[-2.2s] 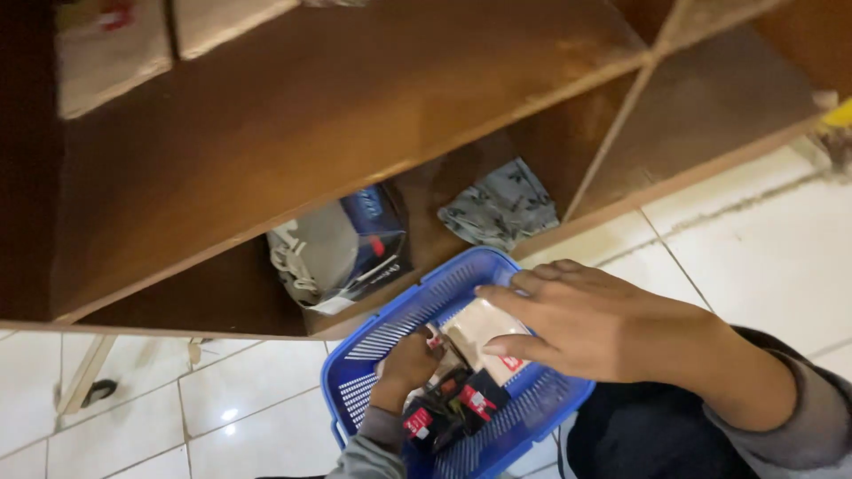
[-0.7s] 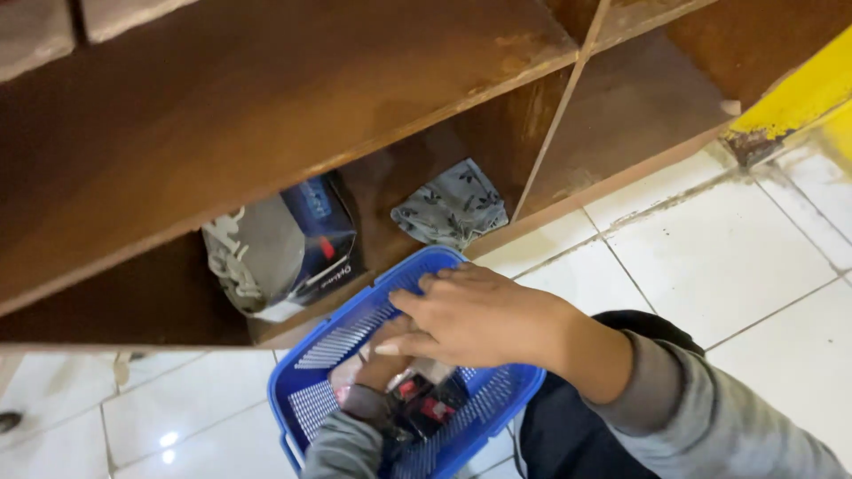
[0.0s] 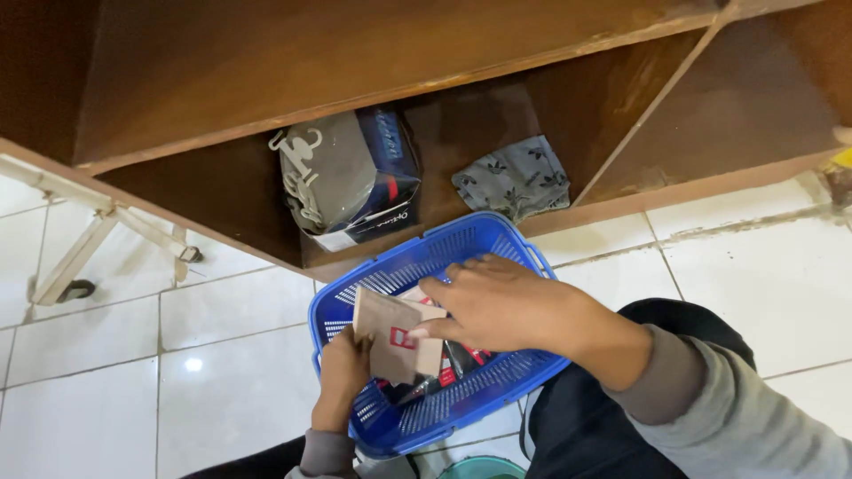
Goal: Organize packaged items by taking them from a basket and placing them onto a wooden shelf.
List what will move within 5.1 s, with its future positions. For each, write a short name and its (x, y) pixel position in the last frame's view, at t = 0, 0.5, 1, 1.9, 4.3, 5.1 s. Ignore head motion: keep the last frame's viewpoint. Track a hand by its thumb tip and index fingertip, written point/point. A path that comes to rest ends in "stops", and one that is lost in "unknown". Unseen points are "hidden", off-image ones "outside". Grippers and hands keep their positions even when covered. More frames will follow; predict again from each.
large beige packet with red label: (397, 335) (367, 289) (298, 255) (171, 199) outside hidden
left hand: (370, 335)/(362, 336) (347, 289)/(365, 275) (279, 296)/(309, 255) (310, 269)/(315, 219) unknown
right hand: (426, 335)/(436, 292) (447, 271)/(470, 227) (450, 219)/(444, 203) (377, 276)/(316, 221) outside (450, 297)/(432, 279)

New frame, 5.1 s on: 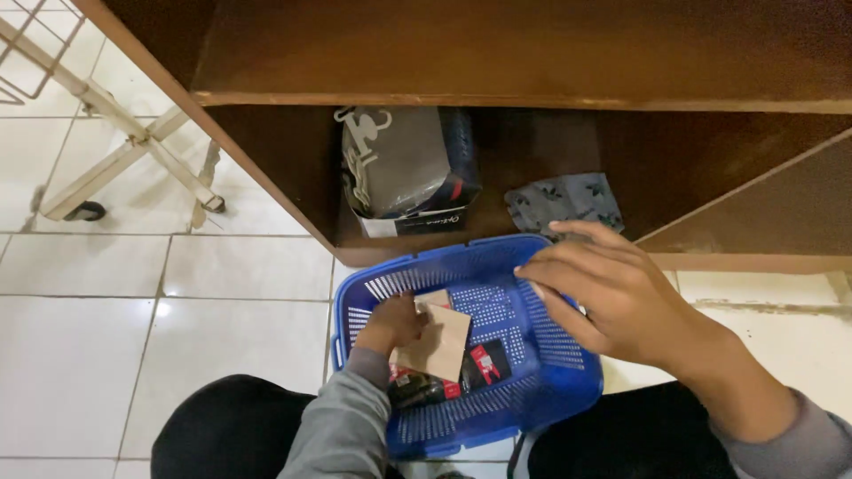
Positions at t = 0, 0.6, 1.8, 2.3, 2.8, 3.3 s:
large beige packet with red label: (434, 342) (449, 332) (451, 269) (442, 296) (444, 294) (394, 295)
left hand: (426, 316)/(410, 305) (434, 325)/(420, 312) (371, 236)/(393, 223) (395, 248)/(394, 227) (397, 254)/(391, 230) (320, 241)/(329, 236)
right hand: (538, 299)/(525, 278) (554, 318)/(533, 281) (518, 274)/(497, 264) (492, 312)/(478, 290) (492, 305)/(476, 275) (417, 381)/(379, 325)

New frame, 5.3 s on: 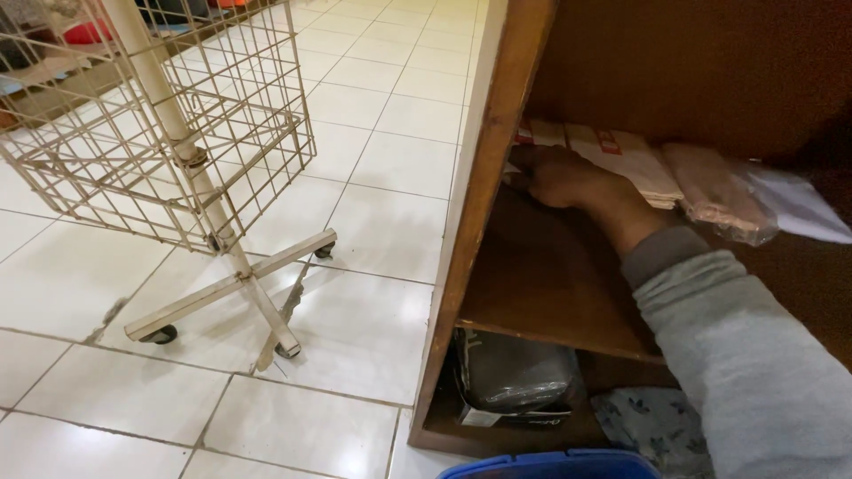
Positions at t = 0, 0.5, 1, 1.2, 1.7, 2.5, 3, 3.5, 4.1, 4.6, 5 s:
large beige packet with red label: (539, 138) (530, 131) (539, 164) stops
right hand: (507, 179)/(508, 161) (512, 199)/(515, 146) outside outside outside outside outside outside outside outside outside

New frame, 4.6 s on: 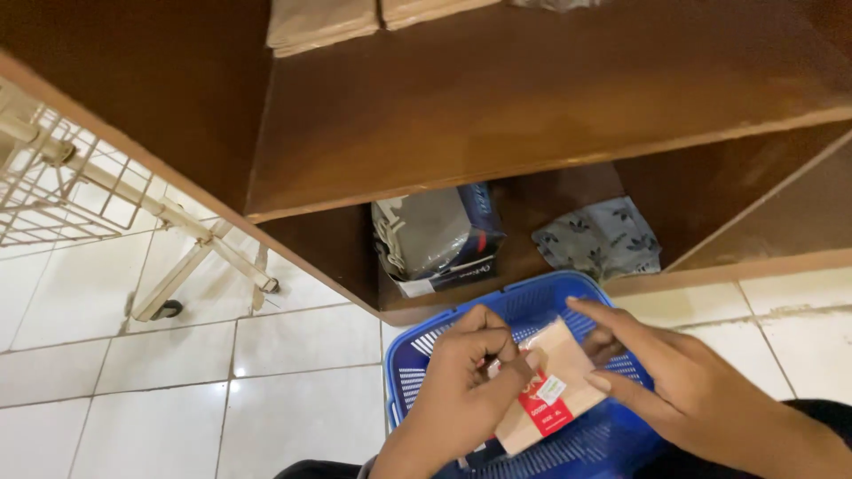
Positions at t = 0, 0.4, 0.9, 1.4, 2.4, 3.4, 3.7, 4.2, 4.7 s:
small beige packet with red label: (543, 386) (525, 330) (444, 104) (324, 102) (281, 77) (294, 76) stops
left hand: (538, 367)/(508, 380) (461, 332)/(454, 324) (419, 323)/(413, 314) (448, 351)/(427, 315) (481, 362)/(455, 313) (476, 389)/(463, 361) (476, 385)/(466, 354) (504, 377)/(488, 354) (518, 388)/(511, 378)
right hand: (597, 386)/(579, 302) (547, 342)/(538, 302) (426, 120)/(438, 96) (306, 114)/(321, 57) (282, 107)/(258, 76) (575, 384)/(548, 335) (610, 377)/(579, 323) (639, 383)/(607, 326) (552, 383)/(524, 339)

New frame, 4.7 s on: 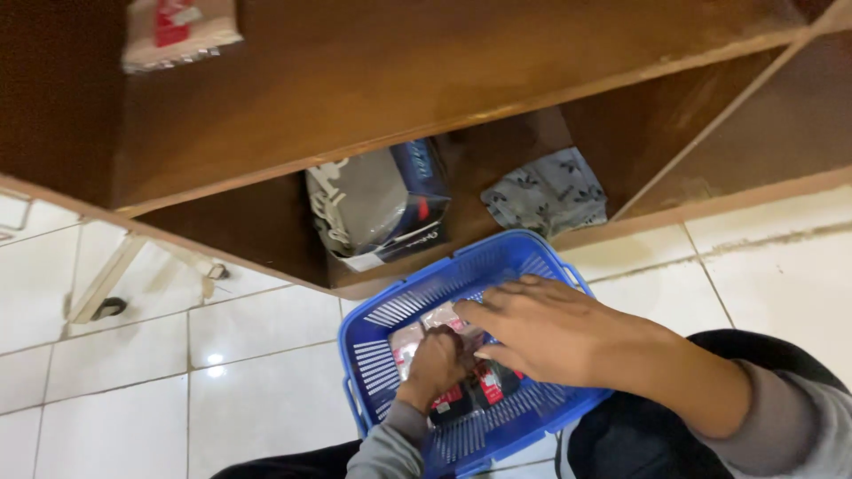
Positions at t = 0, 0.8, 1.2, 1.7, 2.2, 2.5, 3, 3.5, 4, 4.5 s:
small beige packet with red label: (447, 322) (332, 167) (216, 145) (199, 145) (186, 107) (190, 101) (177, 105) stops
left hand: (478, 351)/(472, 341) (190, 272)/(235, 239) (142, 217)/(133, 182) (238, 210)/(163, 165) (227, 167)/(158, 126) (235, 167)/(166, 124) (247, 239)/(189, 206) (439, 298)/(435, 277) (423, 352)/(405, 334) (433, 344)/(423, 339)
right hand: (490, 352)/(463, 309) (499, 286)/(565, 158) (474, 299)/(498, 196) (469, 312)/(473, 225) (479, 333)/(461, 272) (480, 336)/(457, 284) (478, 350)/(453, 304) (505, 392)/(470, 331) (517, 350)/(486, 294) (511, 351)/(482, 293)

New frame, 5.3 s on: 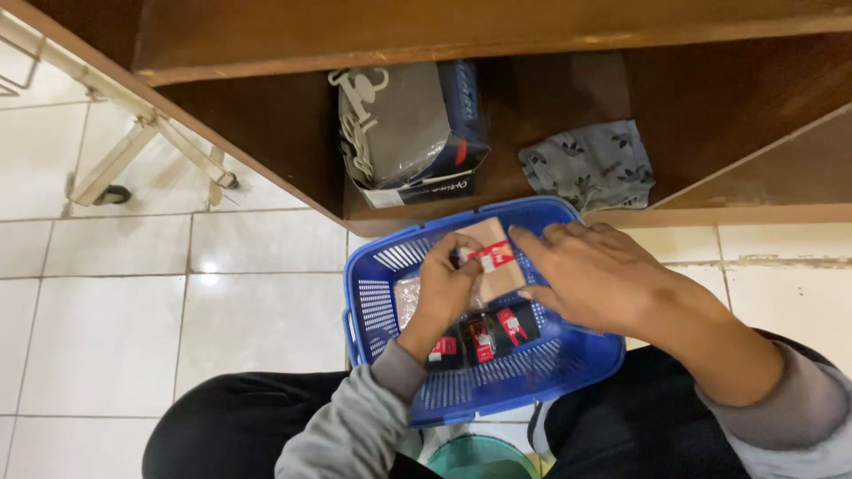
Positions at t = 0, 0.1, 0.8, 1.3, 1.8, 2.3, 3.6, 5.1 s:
small beige packet with red label: (490, 259) (504, 245) (454, 257) outside outside outside hidden outside
small beige packet with red label: hidden hidden hidden (468, 291) (468, 291) (468, 291) (468, 291) (510, 277)
left hand: (478, 263)/(478, 250) (491, 255)/(485, 226) (418, 253)/(440, 262) (492, 351)/(483, 305) (521, 300)/(515, 291) (523, 306)/(526, 295) (421, 306)/(416, 294) (475, 295)/(484, 277)
right hand: (531, 294)/(517, 229) (521, 284)/(520, 200) (461, 312)/(465, 194) (391, 25)/outside outside outside (555, 335)/(544, 270) (522, 314)/(505, 216)

